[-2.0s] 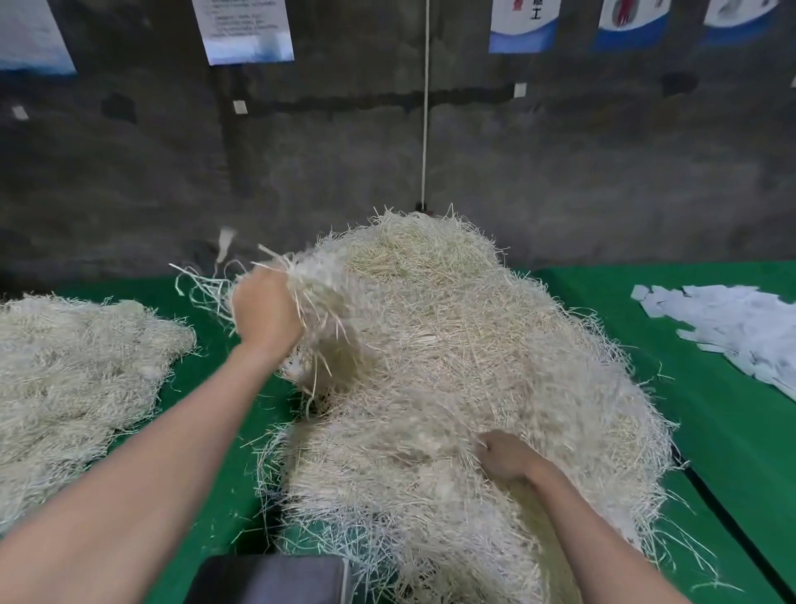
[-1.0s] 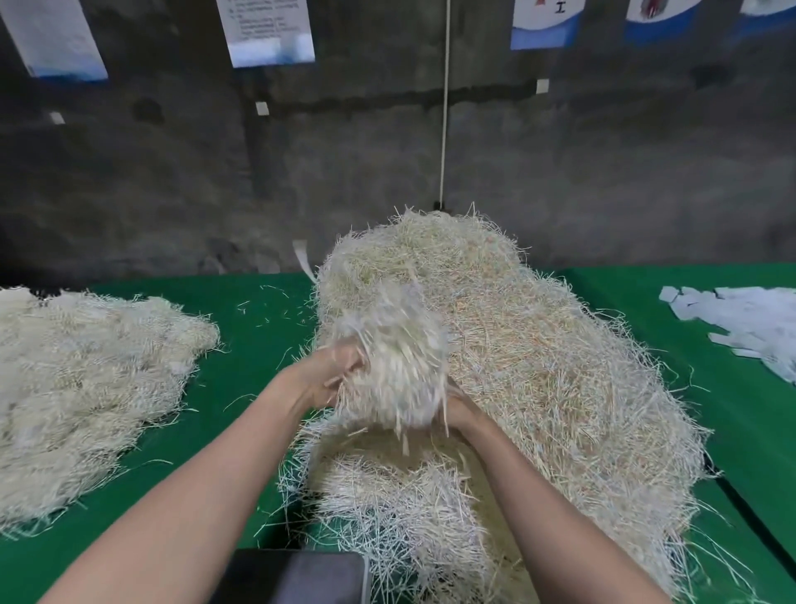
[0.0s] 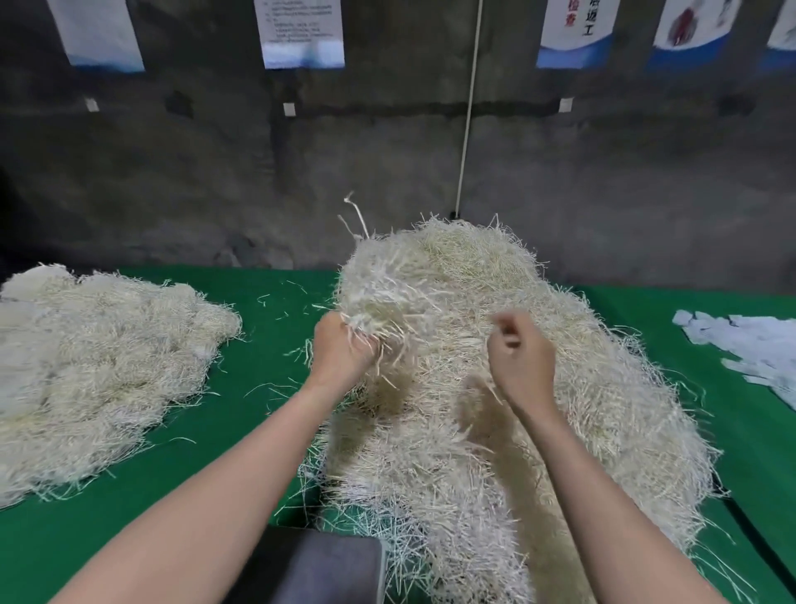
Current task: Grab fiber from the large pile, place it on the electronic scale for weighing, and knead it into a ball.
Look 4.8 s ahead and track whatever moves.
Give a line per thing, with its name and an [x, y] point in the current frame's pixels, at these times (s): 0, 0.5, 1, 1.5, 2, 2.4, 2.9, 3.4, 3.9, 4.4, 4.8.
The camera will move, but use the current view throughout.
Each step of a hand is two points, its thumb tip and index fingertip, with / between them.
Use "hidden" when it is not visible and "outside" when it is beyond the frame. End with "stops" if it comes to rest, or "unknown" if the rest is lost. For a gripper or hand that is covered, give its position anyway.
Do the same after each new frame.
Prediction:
cream fiber clump: [379, 301] [336, 448] [326, 458] [266, 461] [288, 485] [285, 535] [277, 602] outside stops
left hand: [356, 342]/[369, 343] [339, 441]/[342, 429] [252, 404]/[254, 395] [283, 390]/[312, 414] [286, 447]/[294, 441] [268, 507]/[247, 503] [259, 533]/[269, 492] [254, 534]/[268, 504] [236, 496]/[247, 461] [237, 488]/[250, 467] [225, 470]/[232, 446]
right hand: [484, 330]/[480, 314] [308, 487]/[337, 379] [364, 471]/[378, 413] [300, 491]/[290, 415] [297, 546]/[324, 478] [312, 553]/[333, 483] [325, 585]/[349, 530] outside/[335, 488] [298, 524]/[307, 460] [311, 515]/[314, 470] [288, 548]/[324, 458]

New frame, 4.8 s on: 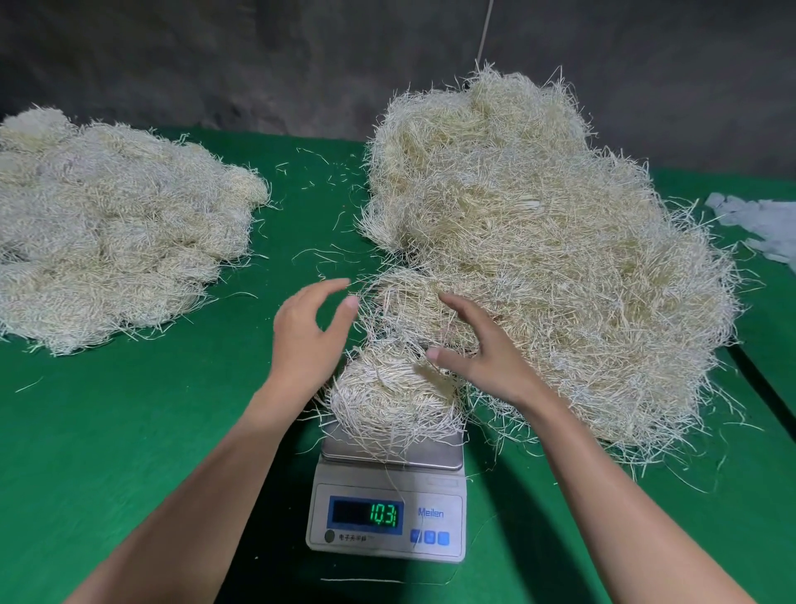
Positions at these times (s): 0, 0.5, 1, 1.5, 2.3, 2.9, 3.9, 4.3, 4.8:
cream fiber clump: [392, 399] [376, 392] [426, 318] [419, 297] [421, 309] [452, 283] [438, 304] [442, 293] [445, 304]
left hand: [350, 293]/[347, 275] [356, 339]/[354, 339] [413, 264]/[427, 279] [399, 254]/[415, 253] [388, 257]/[431, 265] [422, 247]/[440, 279] [429, 260]/[427, 261] [389, 278]/[427, 297] [428, 248]/[442, 266]
right hand: [420, 351]/[434, 288] [391, 404]/[384, 352] [416, 240]/[446, 193] [386, 267]/[393, 237] [410, 264]/[406, 222] [482, 233]/[463, 240] [444, 280]/[429, 297] [473, 263]/[458, 270] [455, 250]/[446, 275]

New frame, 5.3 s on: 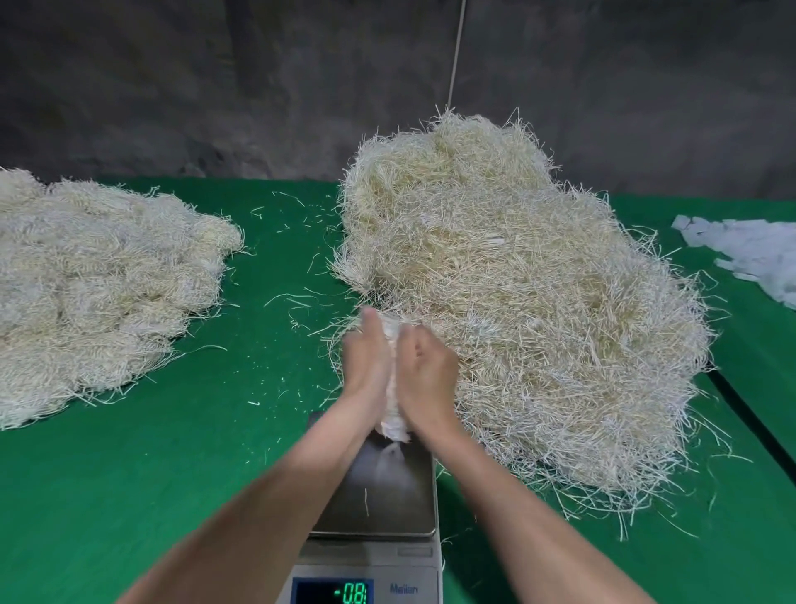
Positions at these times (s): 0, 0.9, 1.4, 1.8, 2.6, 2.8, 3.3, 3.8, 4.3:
cream fiber clump: [394, 374] [387, 358] [400, 377] [400, 370] [374, 347] [400, 371] [393, 371] [421, 365] [348, 364]
left hand: [366, 302]/[386, 339] [362, 305]/[376, 328] [384, 312]/[390, 340] [406, 300]/[381, 299] [359, 350]/[367, 357] [376, 334]/[383, 358] [396, 341]/[398, 359] [410, 317]/[406, 345] [327, 320]/[295, 331]
right hand: [409, 326]/[402, 360] [395, 329]/[389, 356] [415, 354]/[408, 376] [428, 310]/[429, 303] [388, 343]/[378, 348] [437, 309]/[415, 337] [414, 327]/[415, 341] [442, 316]/[432, 318] [400, 370]/[403, 384]

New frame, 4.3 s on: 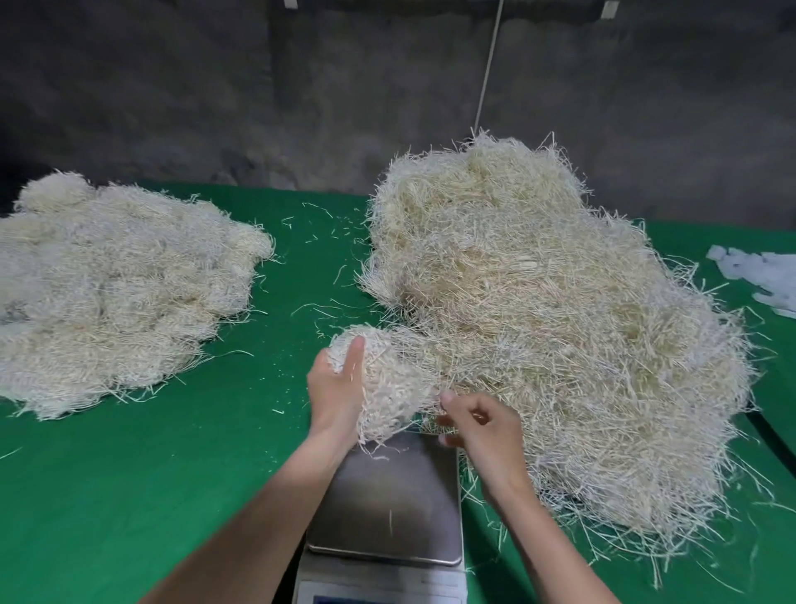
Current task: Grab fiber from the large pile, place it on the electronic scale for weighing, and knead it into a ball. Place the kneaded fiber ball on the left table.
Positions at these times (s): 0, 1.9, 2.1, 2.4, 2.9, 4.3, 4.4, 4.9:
cream fiber clump: [379, 380] hidden [281, 280] stops

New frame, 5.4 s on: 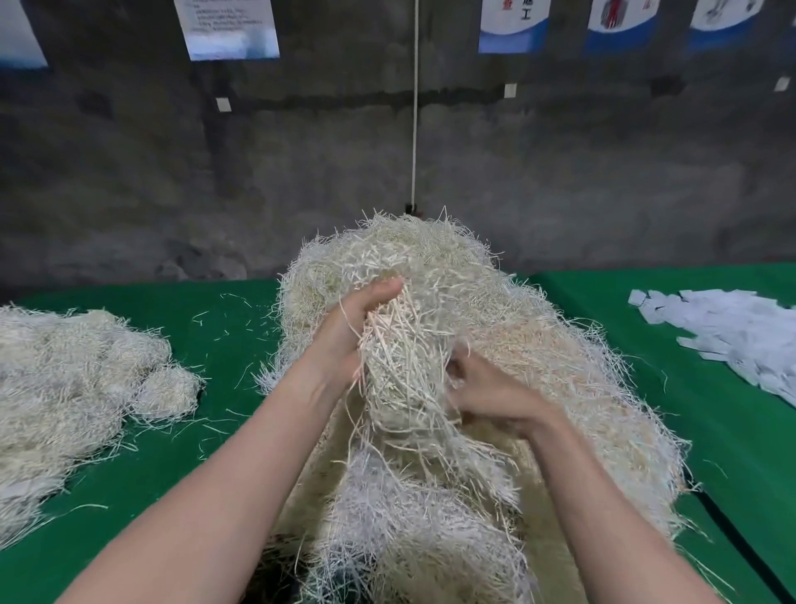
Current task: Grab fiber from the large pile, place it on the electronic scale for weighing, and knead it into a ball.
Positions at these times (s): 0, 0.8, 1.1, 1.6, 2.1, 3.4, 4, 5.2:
cream fiber clump: [400, 349] [363, 324] [337, 314] [362, 336] [345, 332] [355, 293] [408, 383] [293, 308]
left hand: [411, 287]/[408, 283] [386, 350]/[357, 344] [333, 349]/[322, 341] [364, 376]/[339, 350] [369, 303]/[360, 300] [377, 278]/[373, 278] [394, 407]/[409, 373] [312, 322]/[310, 310]
right hand: [444, 415]/[429, 361] [453, 456]/[462, 428] [488, 492]/[502, 468] [403, 304]/[428, 258] [341, 429]/[383, 351] [452, 478]/[470, 440] [394, 416]/[391, 405] [429, 465]/[446, 410]

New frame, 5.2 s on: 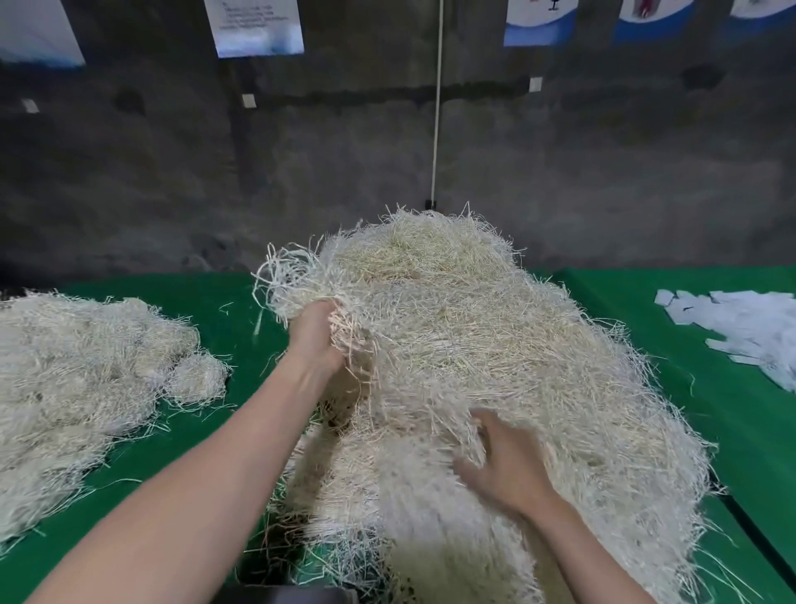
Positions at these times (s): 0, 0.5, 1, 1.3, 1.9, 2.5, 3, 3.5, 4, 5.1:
cream fiber clump: [321, 299] [397, 384] [329, 339] [266, 293] [213, 329] [229, 541] outside outside outside outside
left hand: [340, 312]/[337, 301] [389, 411]/[398, 379] [350, 339]/[364, 336] [296, 309]/[296, 305] [228, 365]/[228, 373] [145, 489]/[154, 469] [224, 592]/[237, 554] outside/[231, 581] outside outside/[149, 581]
right hand: [450, 455]/[467, 403] [422, 388]/[421, 379] [449, 458]/[439, 433] [487, 474]/[485, 439] [279, 367]/[228, 384] [249, 533]/[248, 539] outside/[280, 551] outside/[300, 601] outside [289, 594]/[234, 578]

